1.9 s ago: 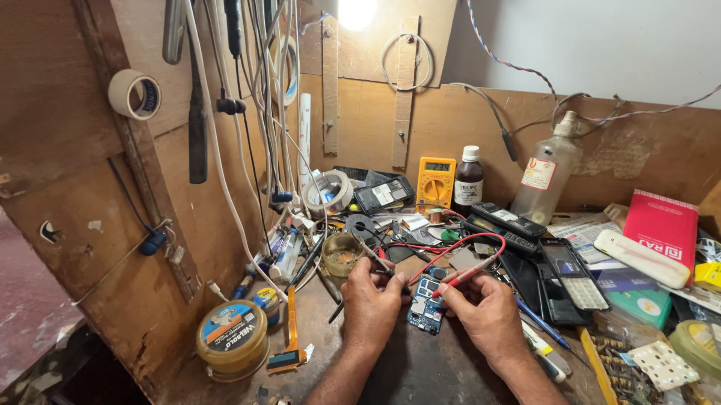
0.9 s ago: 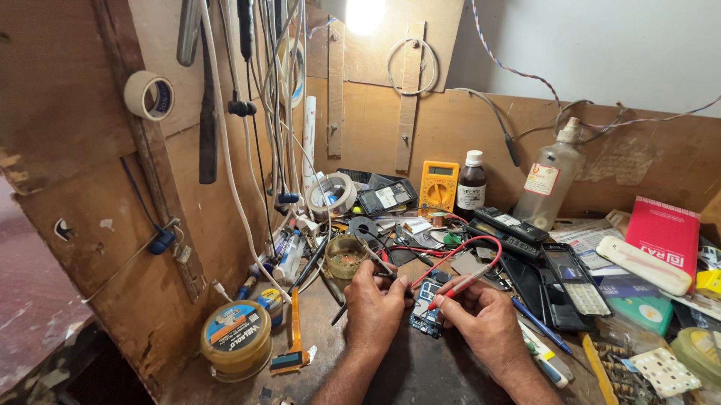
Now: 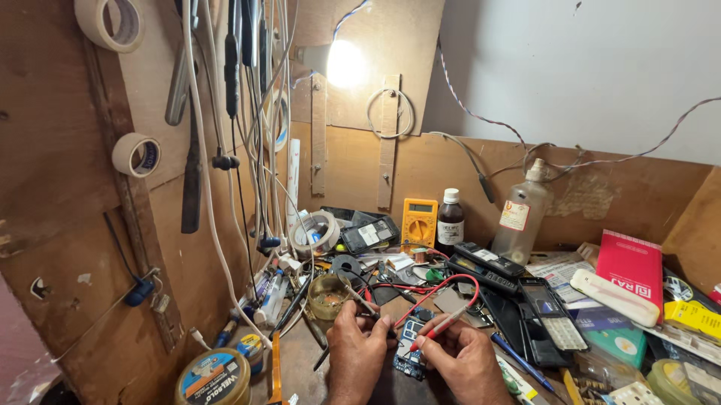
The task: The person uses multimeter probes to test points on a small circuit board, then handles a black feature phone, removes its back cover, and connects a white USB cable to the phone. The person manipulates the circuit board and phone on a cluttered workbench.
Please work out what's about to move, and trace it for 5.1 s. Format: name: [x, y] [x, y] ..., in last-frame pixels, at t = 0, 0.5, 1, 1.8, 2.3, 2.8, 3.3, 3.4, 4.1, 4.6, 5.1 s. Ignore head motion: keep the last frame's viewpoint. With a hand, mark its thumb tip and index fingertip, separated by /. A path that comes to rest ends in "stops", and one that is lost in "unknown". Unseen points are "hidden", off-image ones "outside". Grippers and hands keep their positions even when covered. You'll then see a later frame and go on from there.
red multimeter probe: [439, 328] [438, 329] [439, 329] [437, 328] [437, 330] [437, 330] [439, 329] [439, 329] [440, 328] [441, 331] [425, 310]
black multimeter probe: [364, 304] [363, 303] [363, 303] [361, 302] [362, 303] [362, 303] [362, 303] [362, 303] [362, 302] [363, 305] [395, 302]
left hand: [386, 317]/[376, 314] [385, 318]/[376, 313] [385, 319]/[376, 313] [385, 316]/[377, 315] [385, 317]/[376, 316] [384, 318]/[377, 316] [385, 318]/[375, 318] [384, 318]/[376, 318] [385, 318]/[375, 310] [387, 320]/[377, 314] [411, 313]/[412, 297]
right hand: [420, 340]/[422, 335] [420, 342]/[421, 336] [420, 341]/[422, 336] [420, 342]/[421, 335] [418, 342]/[419, 336] [418, 342]/[419, 338] [420, 342]/[422, 337] [420, 343]/[422, 338] [419, 342]/[423, 337] [421, 344]/[424, 337] [435, 325]/[427, 310]

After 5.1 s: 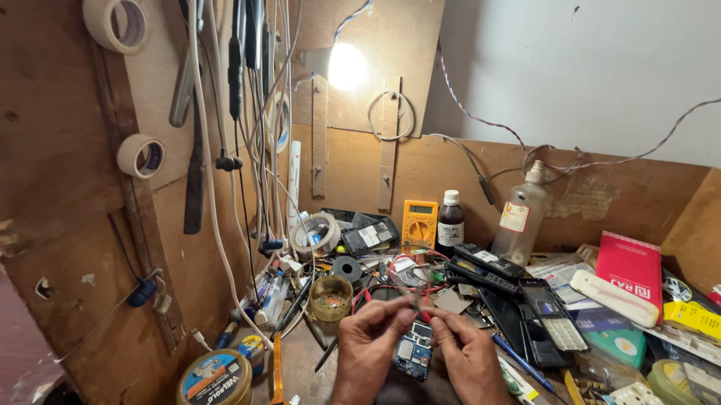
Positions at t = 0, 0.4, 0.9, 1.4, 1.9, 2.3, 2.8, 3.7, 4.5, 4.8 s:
red multimeter probe: [425, 312] [397, 317] [376, 312] stops
black multimeter probe: [394, 304] [431, 305] [460, 304] [451, 316] [451, 319] [447, 322] stops
left hand: [410, 315]/[412, 299] [420, 324]/[420, 315] [386, 309]/[384, 306] [381, 315]/[376, 311] stops
right hand: [435, 326]/[426, 311] [428, 330]/[420, 323] [443, 316]/[439, 321] [423, 336]/[422, 330] [425, 335]/[424, 331] [423, 339]/[420, 335] [420, 341]/[419, 337] stops

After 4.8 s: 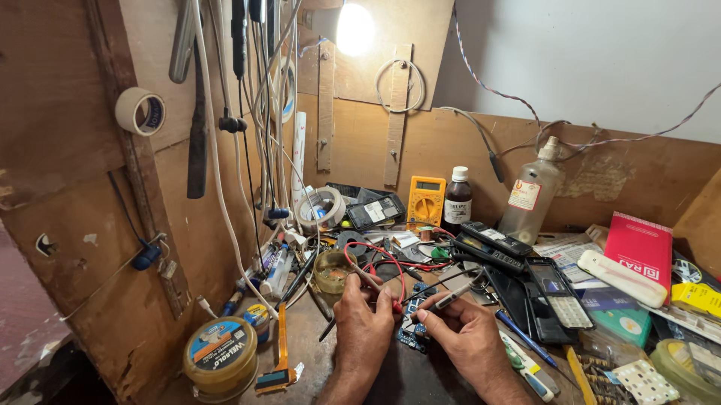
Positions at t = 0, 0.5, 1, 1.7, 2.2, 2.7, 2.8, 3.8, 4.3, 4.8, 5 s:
red multimeter probe: [375, 287] [376, 287] [375, 287] [375, 286] [376, 287] [375, 287] [375, 286] [395, 275] [376, 256] [363, 267] [367, 276]
black multimeter probe: [448, 299] [450, 298] [451, 298] [452, 297] [452, 296] [452, 297] [452, 297] [405, 274] [379, 254] [371, 263] [374, 270]
left hand: [387, 289]/[380, 285] [388, 289]/[380, 285] [386, 288]/[381, 284] [388, 287]/[381, 283] [386, 289]/[381, 285] [387, 288]/[380, 284] [388, 288]/[381, 284] [416, 286]/[407, 287] [389, 261]/[378, 240] [408, 280]/[402, 274] [431, 305]/[411, 289]
right hand: [422, 316]/[421, 311] [422, 316]/[420, 311] [425, 315]/[423, 311] [426, 315]/[424, 311] [427, 314]/[424, 310] [426, 314]/[424, 310] [426, 315]/[424, 310] [421, 309]/[411, 292] [478, 279]/[473, 284] [467, 283]/[469, 286] [479, 279]/[483, 284]

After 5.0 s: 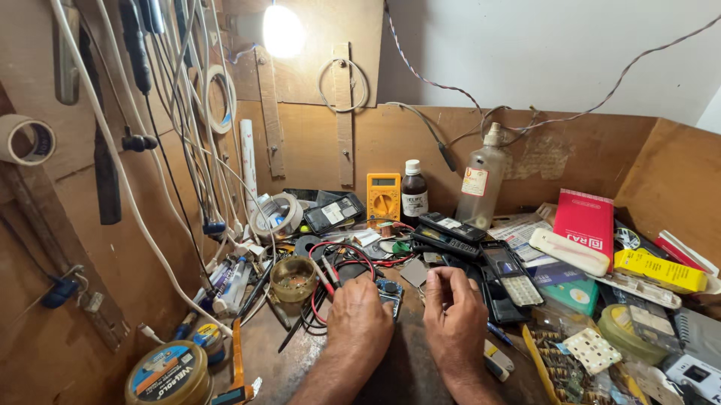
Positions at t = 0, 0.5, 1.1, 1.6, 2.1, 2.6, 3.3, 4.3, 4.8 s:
left hand: [391, 304]/[370, 290] [391, 309]/[367, 286] [390, 283]/[394, 281] [365, 277]/[388, 276] [371, 283]/[390, 276] [373, 284]/[392, 275] [374, 284]/[397, 272] [379, 285]/[401, 281] [361, 276]/[381, 270]
right hand: [430, 272]/[436, 276] [428, 275]/[434, 278] [429, 276]/[433, 277] [412, 284]/[416, 280] [401, 285]/[406, 279] [408, 278]/[412, 280] [413, 258]/[415, 262] [421, 257]/[423, 263] [427, 264]/[429, 260]

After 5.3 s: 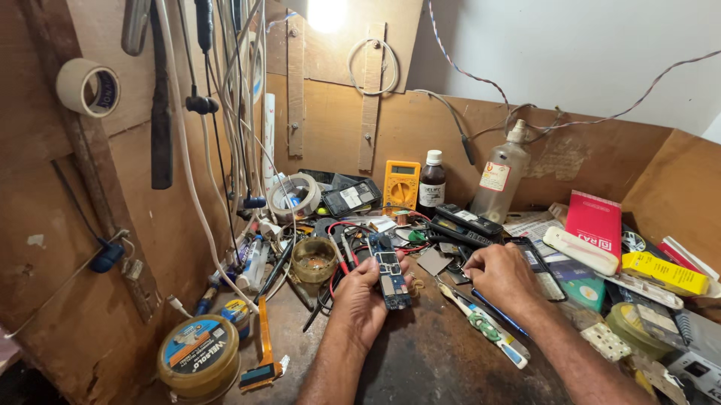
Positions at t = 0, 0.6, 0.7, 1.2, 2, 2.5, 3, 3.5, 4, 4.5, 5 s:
small blue circuit board: [390, 273] [391, 274] [392, 274] [393, 273] [392, 272] [393, 273] [393, 271] [393, 273] [394, 271] [393, 267] [396, 257]
small metal shield plate with white label: hidden hidden hidden hidden hidden hidden [465, 276] [462, 279] [458, 261] [432, 317] [429, 321]
left hand: [373, 259]/[389, 252] [375, 256]/[395, 253] [376, 257]/[394, 253] [377, 257]/[396, 252] [376, 256]/[396, 253] [377, 254]/[398, 254] [378, 254]/[399, 254] [379, 257]/[397, 254] [382, 256]/[399, 255] [381, 254]/[395, 250] [389, 258]/[399, 246]
right hand: [468, 272]/[469, 271] [460, 282]/[467, 279] [462, 280]/[466, 281] [466, 275]/[466, 271] [452, 288]/[466, 270] [462, 290]/[461, 269] [461, 289]/[468, 261] [462, 271]/[471, 268] [466, 254]/[466, 250] [440, 319]/[437, 299] [399, 287]/[408, 261]

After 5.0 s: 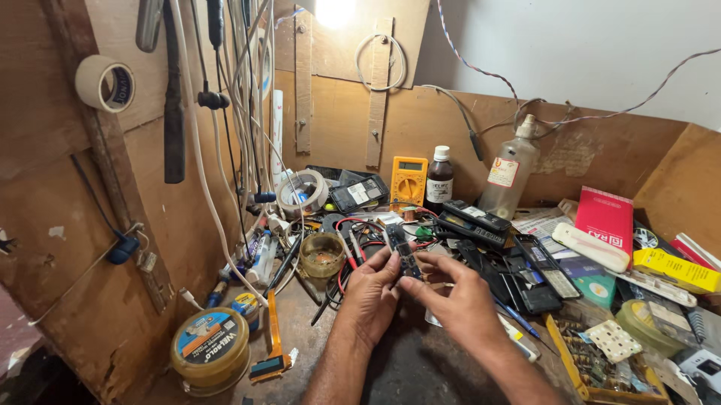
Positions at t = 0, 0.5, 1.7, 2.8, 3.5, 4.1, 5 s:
small blue circuit board: [403, 254] [408, 256] [411, 268] [412, 268] [407, 257] stops
small metal shield plate with white label: [434, 317] [434, 317] [434, 317] [449, 271] [422, 264] stops
left hand: [396, 255]/[406, 243] [402, 256]/[412, 242] [383, 246]/[397, 238] [385, 248]/[395, 237] [391, 250]/[401, 238] [394, 251]/[404, 237] [398, 252]/[410, 239]
right hand: [406, 284]/[415, 257] [411, 285]/[417, 253] [432, 273]/[434, 253] [457, 268]/[452, 254] [415, 281]/[422, 247] [416, 278]/[418, 251] [417, 278]/[417, 250]

